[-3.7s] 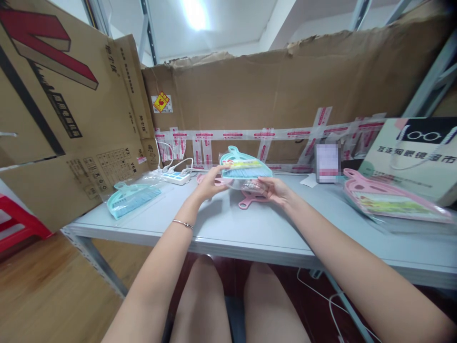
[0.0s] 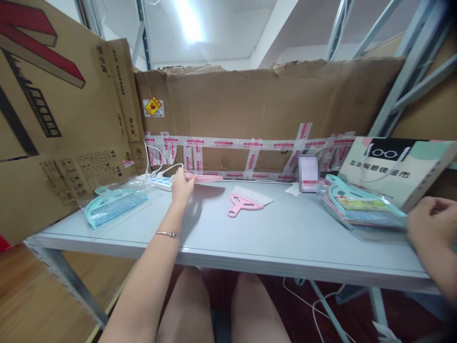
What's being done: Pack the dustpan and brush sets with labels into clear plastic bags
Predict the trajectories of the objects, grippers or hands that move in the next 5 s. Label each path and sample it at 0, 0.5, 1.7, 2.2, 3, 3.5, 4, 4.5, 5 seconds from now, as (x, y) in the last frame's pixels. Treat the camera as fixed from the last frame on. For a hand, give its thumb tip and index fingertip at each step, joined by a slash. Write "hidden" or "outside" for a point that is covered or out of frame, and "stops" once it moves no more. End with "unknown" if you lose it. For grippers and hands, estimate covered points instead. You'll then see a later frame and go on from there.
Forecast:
pink dustpan: (204, 178) (212, 184) (227, 190) (226, 187) (219, 176) (222, 181) (225, 183) (230, 191) (230, 191)
pink brush with white bristles: (247, 201) (247, 201) (259, 202) (260, 195) (261, 179) (224, 185) (227, 186) (233, 192) (232, 192)
left hand: (194, 176)/(189, 173) (203, 155)/(204, 148) (220, 181)/(227, 173) (215, 179)/(223, 170) (205, 171)/(210, 163) (220, 170)/(224, 171) (229, 176)/(231, 174) (231, 179)/(233, 179) (230, 181)/(233, 180)

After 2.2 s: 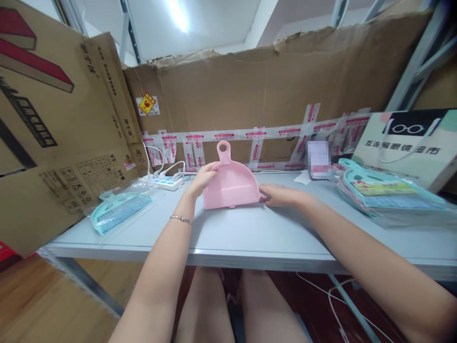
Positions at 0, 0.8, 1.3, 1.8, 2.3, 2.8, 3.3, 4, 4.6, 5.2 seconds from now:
pink dustpan: (231, 184) (222, 174) (229, 179) (233, 182) (240, 188) (239, 189) stops
pink brush with white bristles: (268, 189) (269, 171) (226, 180) (230, 181) (236, 187) (236, 188) (234, 188) (233, 188) stops
green and yellow paper label: (303, 178) (303, 178) (303, 178) (303, 178) (303, 178) (303, 178) (303, 178) (275, 186) (276, 181) (248, 188)
left hand: (218, 175)/(226, 165) (207, 167)/(211, 158) (223, 165)/(227, 165) (233, 171)/(235, 168) (236, 174)/(238, 173) (235, 175)/(237, 174) (234, 175)/(235, 175) (233, 176)/(235, 175) (233, 176)/(235, 177) (233, 176)/(232, 180)

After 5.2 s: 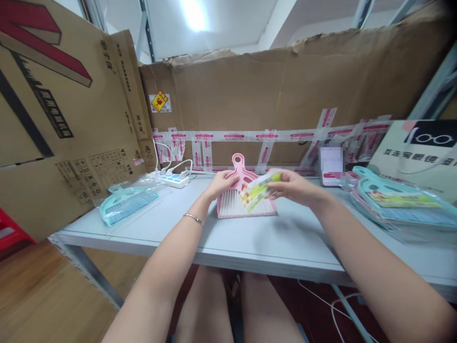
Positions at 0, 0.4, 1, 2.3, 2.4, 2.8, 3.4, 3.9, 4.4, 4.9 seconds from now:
pink dustpan: (244, 191) (241, 187) (245, 193) (253, 181) (252, 180) (248, 181) (250, 184) (249, 186) (253, 177) (258, 180)
pink brush with white bristles: (241, 190) (240, 184) (243, 188) (251, 179) (251, 178) (247, 180) (249, 182) (250, 183) (252, 175) (256, 178)
green and yellow paper label: (260, 190) (244, 196) (247, 194) (261, 182) (262, 181) (261, 183) (265, 180) (258, 188) (262, 182) (266, 181)
clear plastic bag: (141, 184) (141, 184) (141, 184) (141, 184) (149, 184) (159, 179) (235, 144) (253, 166) (253, 167) (263, 180)
left hand: (241, 177)/(240, 181) (240, 173)/(238, 177) (245, 197)/(242, 181) (177, 166)/(172, 167) (161, 177)/(155, 174) (146, 172)/(146, 175) (214, 157)/(214, 160) (239, 177)/(237, 182) (226, 164)/(230, 164) (252, 185)/(257, 190)
right hand: (266, 184)/(265, 178) (249, 195)/(250, 186) (250, 193)/(254, 185) (256, 178)/(259, 172) (256, 178)/(258, 172) (253, 178)/(253, 173) (256, 179)/(254, 174) (250, 183)/(250, 178) (259, 177)/(262, 173) (261, 179)/(260, 174)

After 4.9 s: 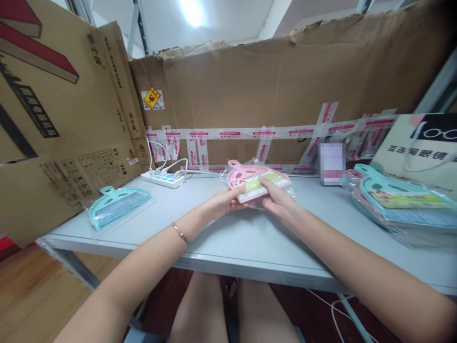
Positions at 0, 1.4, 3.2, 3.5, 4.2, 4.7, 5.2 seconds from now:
pink dustpan: (253, 180) (238, 174) (241, 184) (234, 186) (243, 173) (243, 181) (262, 177)
pink brush with white bristles: (252, 178) (238, 172) (240, 182) (233, 184) (242, 172) (241, 180) (260, 175)
green and yellow paper label: (260, 182) (239, 174) (244, 197) (240, 197) (260, 188) (263, 184) (280, 180)
clear plastic bag: (256, 182) (239, 179) (242, 190) (237, 194) (241, 169) (207, 159) (123, 192)
left hand: (247, 186)/(253, 191) (223, 172)/(226, 174) (229, 191)/(228, 188) (227, 178)/(221, 185) (216, 164)/(222, 178) (180, 162)/(185, 163) (176, 161)/(176, 164)
right hand: (257, 179)/(257, 174) (265, 173)/(265, 161) (262, 199)/(257, 190) (264, 182)/(264, 173) (253, 183)/(255, 178) (257, 183)/(259, 179) (273, 181)/(274, 175)

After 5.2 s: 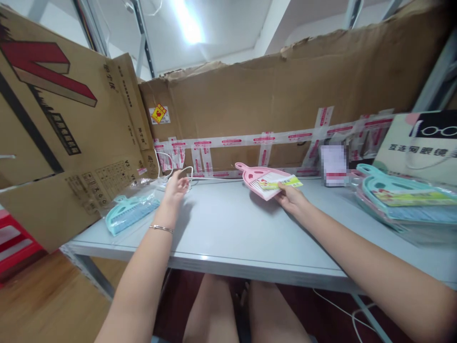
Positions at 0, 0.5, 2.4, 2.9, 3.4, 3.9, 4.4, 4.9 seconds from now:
teal dustpan: (405, 192) (405, 192) hidden (358, 164) (236, 176) (233, 174) (238, 178) (235, 183)
teal hand brush: (408, 194) (408, 194) hidden (360, 167) (238, 178) (235, 177) (239, 181) (235, 181)
green and yellow paper label: (413, 198) (413, 198) hidden (364, 165) (238, 178) (236, 178) (241, 189) (243, 186)
clear plastic bag: (410, 202) (410, 202) hidden (361, 170) (241, 184) (236, 173) (235, 171) (221, 162)
pink dustpan: (264, 181) (235, 188) (218, 194) (203, 192) stops
pink brush with white bristles: (263, 179) (235, 186) (250, 196) stops
green and yellow paper label: (280, 183) (278, 196) stops
left hand: (184, 169)/(183, 172) (221, 172)/(219, 174) (204, 195)/(212, 189) (226, 180)/(228, 177) (220, 165)/(222, 170) (208, 162)/(217, 172) (206, 162)/(212, 170) (193, 157)/(196, 165)
right hand: (276, 184)/(277, 178) (285, 175)/(297, 164) unknown

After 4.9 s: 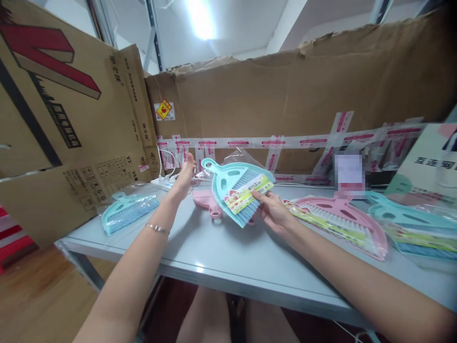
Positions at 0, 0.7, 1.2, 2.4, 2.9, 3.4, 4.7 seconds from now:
teal dustpan: (239, 189) (248, 192) (248, 188) (207, 166) (213, 185) stops
teal hand brush: (240, 187) (249, 190) (249, 182) (250, 147) (252, 187) stops
green and yellow paper label: (248, 193) (262, 194) (272, 193) (283, 196) (283, 196) (284, 198) (307, 204)
clear plastic bag: (225, 166) (146, 170) (147, 173) stops
bagged pink dustpan and brush set: (339, 223) (339, 223) (339, 223) (339, 223) (339, 223) (343, 219) (289, 142)
left hand: (196, 158)/(198, 167) (135, 170)/(129, 170) (225, 170)/(228, 165) (201, 161)/(196, 156) (203, 198)/(209, 202) (279, 214)/(282, 202) (277, 141)/(277, 141)
right hand: (249, 192)/(253, 188) (262, 193)/(262, 186) (265, 192)/(267, 187) (244, 151)/(243, 150) (277, 189)/(265, 188) (338, 195)/(350, 203) (329, 141)/(350, 133)

